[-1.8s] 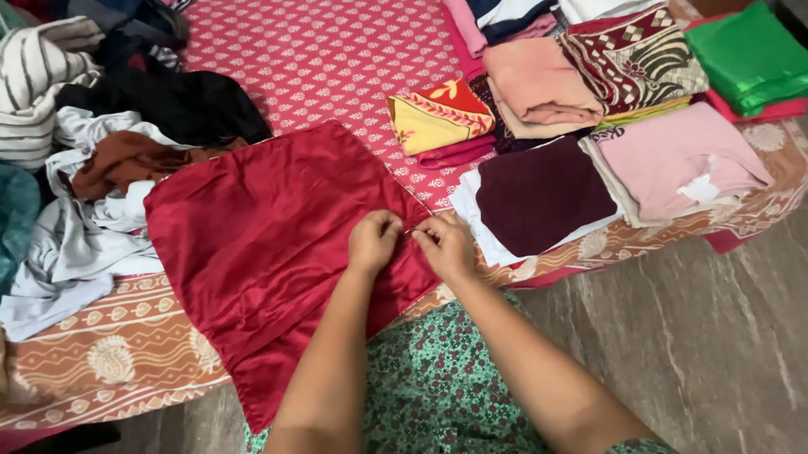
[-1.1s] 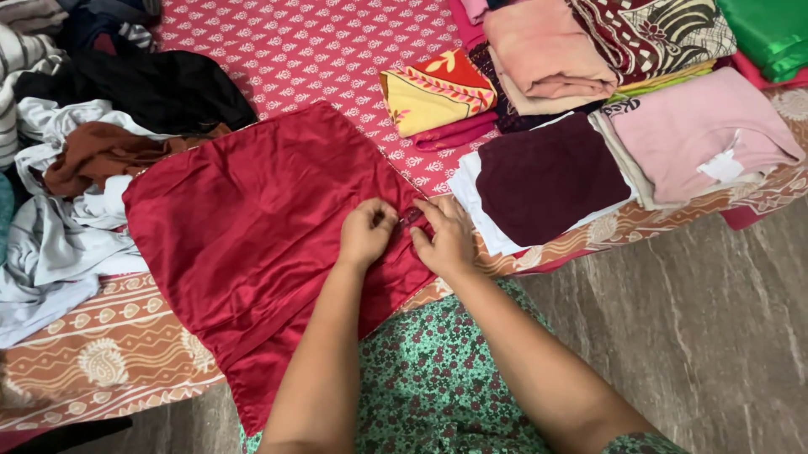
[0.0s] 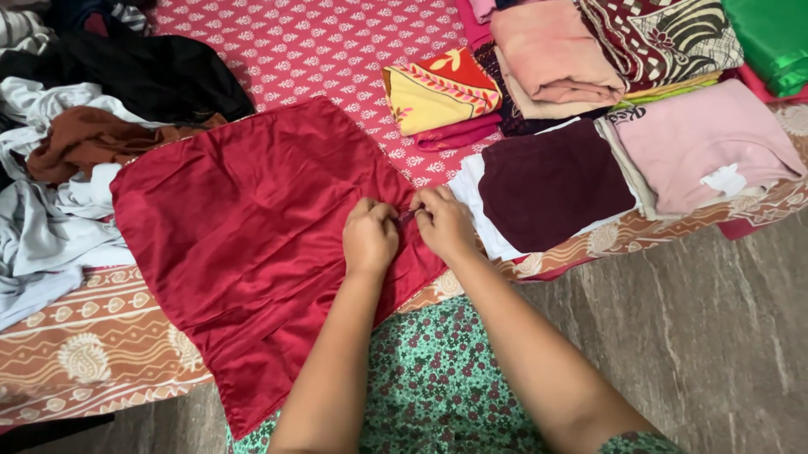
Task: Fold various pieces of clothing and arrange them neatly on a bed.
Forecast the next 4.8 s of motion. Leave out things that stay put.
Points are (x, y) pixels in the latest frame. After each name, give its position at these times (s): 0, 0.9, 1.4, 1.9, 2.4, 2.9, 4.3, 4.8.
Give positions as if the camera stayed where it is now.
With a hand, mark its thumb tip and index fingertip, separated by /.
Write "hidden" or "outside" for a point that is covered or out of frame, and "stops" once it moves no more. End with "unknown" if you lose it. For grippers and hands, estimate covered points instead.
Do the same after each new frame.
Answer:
left hand: (386, 219)/(393, 216) (345, 241)/(345, 245) (356, 244)/(353, 243) (355, 247)/(350, 245) (350, 247)/(345, 247) (352, 244)/(346, 244) (423, 221)/(415, 197) (419, 224)/(417, 223)
right hand: (420, 212)/(416, 206) (415, 214)/(420, 213) (384, 226)/(386, 226) (389, 220)/(392, 220) (405, 208)/(416, 212) (456, 204)/(454, 210) (443, 204)/(444, 211) (440, 211)/(441, 216)

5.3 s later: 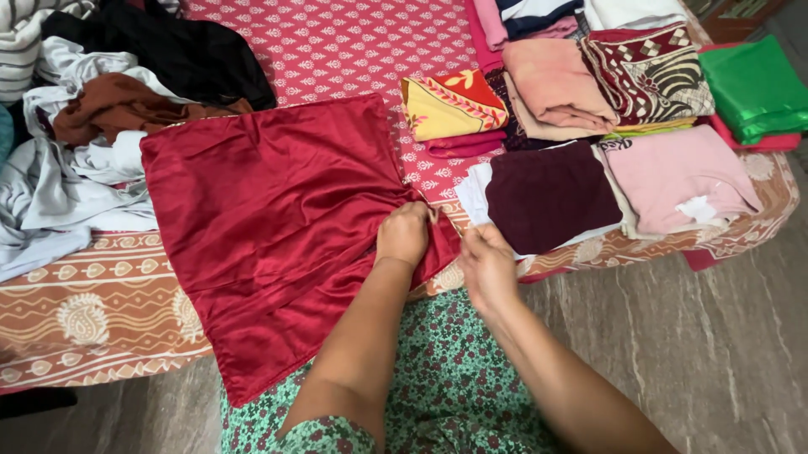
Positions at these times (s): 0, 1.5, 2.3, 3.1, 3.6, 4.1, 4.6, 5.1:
patterned cushion cover with red satin back: (288, 235) (288, 233) (293, 231) (300, 229) stops
left hand: (420, 215)/(422, 214) (426, 201)/(423, 202) (398, 198)/(393, 200) (370, 242)/(378, 213) (361, 237)/(366, 216) (376, 240)/(380, 225) (376, 247)/(377, 217) (389, 232)/(384, 205)
right hand: (469, 229)/(472, 239) (422, 245)/(421, 221) (411, 234)/(425, 204) (380, 238)/(394, 226) (377, 241)/(389, 229) (394, 230)/(397, 225) (448, 198)/(456, 198) (448, 203)/(453, 202)

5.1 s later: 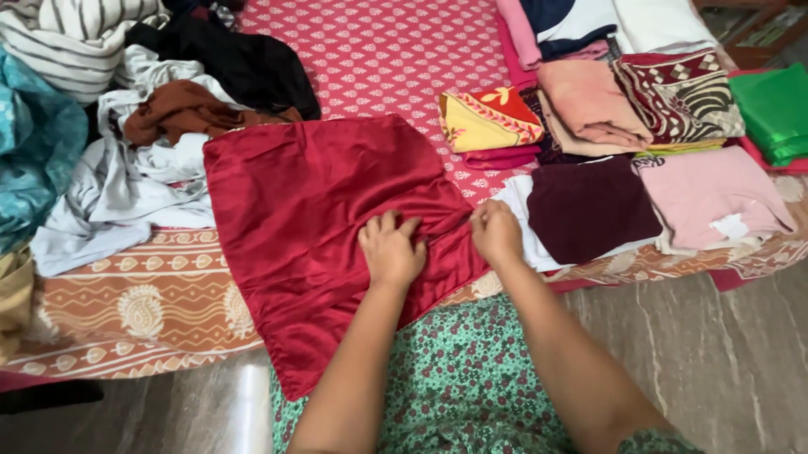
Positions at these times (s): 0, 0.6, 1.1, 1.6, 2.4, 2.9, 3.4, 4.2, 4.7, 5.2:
patterned cushion cover with red satin back: (338, 240) (330, 239) (329, 239) (327, 236) (347, 230) (362, 251) (381, 254) (375, 233) (370, 242) (370, 242)
left hand: (421, 243)/(416, 217) (460, 211)/(459, 207) (456, 210)/(457, 207) (455, 208)/(454, 207) (369, 270)/(370, 262) (253, 353)/(259, 324) (222, 296)/(227, 281) (344, 235)/(325, 207) (299, 247)/(260, 225) (291, 250)/(254, 226)
right hand: (475, 217)/(481, 216) (474, 215)/(478, 215) (475, 214)/(482, 216) (471, 218)/(470, 217) (482, 216)/(489, 209) (511, 254)/(494, 244) (518, 206)/(513, 197) (351, 246)/(352, 215) (420, 213)/(433, 180) (403, 264)/(418, 221)

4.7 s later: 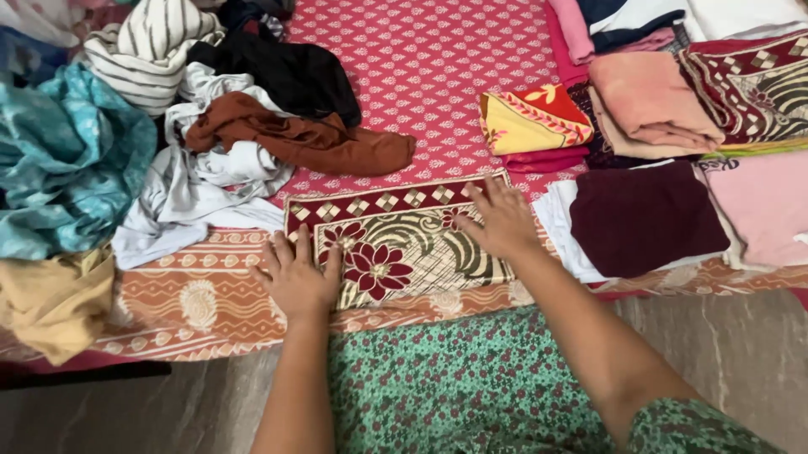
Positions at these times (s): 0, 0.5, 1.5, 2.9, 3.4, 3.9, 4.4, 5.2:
patterned cushion cover with red satin back: (401, 246) (401, 246) (381, 255) (373, 257) (638, 138) outside (785, 74) outside
left hand: (336, 248)/(301, 226) (329, 250)/(296, 226) (370, 232)/(359, 219) (330, 247)/(326, 238) (508, 134)/(506, 132) outside (707, 97)/(695, 50) (416, 155)/(405, 141)
right hand: (458, 216)/(472, 181) (438, 269)/(454, 225) (413, 220)/(429, 186) (401, 248)/(406, 234) (639, 164)/(614, 148) outside (724, 121)/(744, 135) (689, 142)/(708, 122)

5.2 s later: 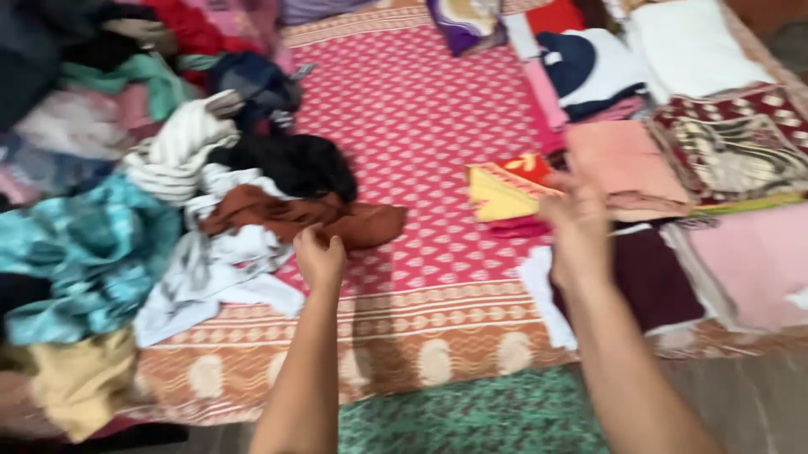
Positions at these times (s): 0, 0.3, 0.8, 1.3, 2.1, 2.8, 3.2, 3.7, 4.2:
rust-brown shorts: (303, 219) (311, 238) (355, 287) (435, 291) (414, 314) (267, 370) (306, 308) (314, 281) (324, 322)
left hand: (336, 235)/(322, 224) (320, 249)/(304, 233) (333, 359)/(359, 333) (302, 332)/(295, 325) (317, 308)/(313, 295) (199, 332)/(208, 266) (163, 270)/(132, 252) (254, 283)/(256, 263) (216, 338)/(259, 314)
right hand: (544, 198)/(556, 179) (405, 325)/(407, 304) (397, 263)/(377, 270) (476, 251)/(439, 249) (433, 291)/(413, 280) (368, 242)/(342, 221) (387, 269)/(293, 225) (303, 251)/(285, 163) (402, 248)/(387, 199)

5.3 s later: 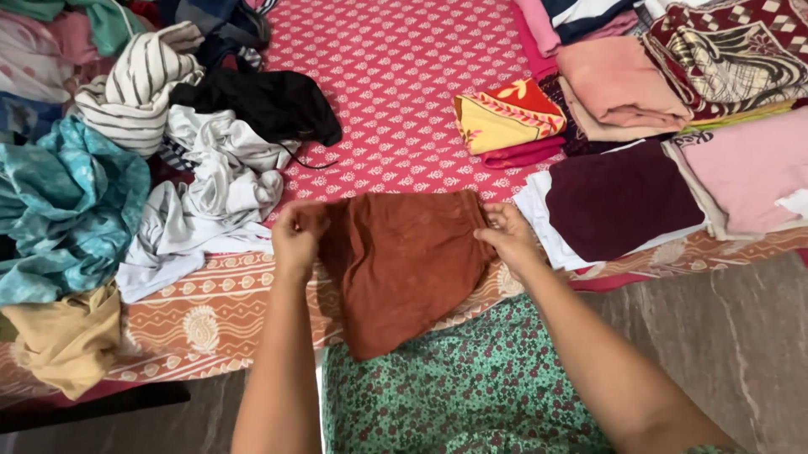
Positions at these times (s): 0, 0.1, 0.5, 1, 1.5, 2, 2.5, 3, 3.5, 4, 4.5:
rust-brown shorts: (401, 265) (404, 264) (408, 262) (426, 243) (392, 239) (388, 254) (387, 263) (452, 248) (593, 177) (594, 170) (571, 150)
left hand: (324, 222)/(317, 209) (330, 247)/(335, 229) (345, 262)/(324, 232) (369, 233)/(360, 225) (358, 234)/(350, 221) (359, 242)/(361, 232) (352, 251)/(346, 228) (420, 228)/(432, 199) (519, 192)/(498, 158) (581, 214)/(580, 166) (484, 179)/(491, 183)
right hand: (477, 233)/(484, 207) (477, 232)/(483, 206) (479, 225)/(485, 200) (493, 203)/(492, 163) (351, 273)/(345, 220) (370, 216)/(368, 189) (360, 246)/(357, 213) (483, 214)/(465, 205) (631, 174)/(616, 163) (633, 177)/(612, 170) (634, 154)/(594, 143)

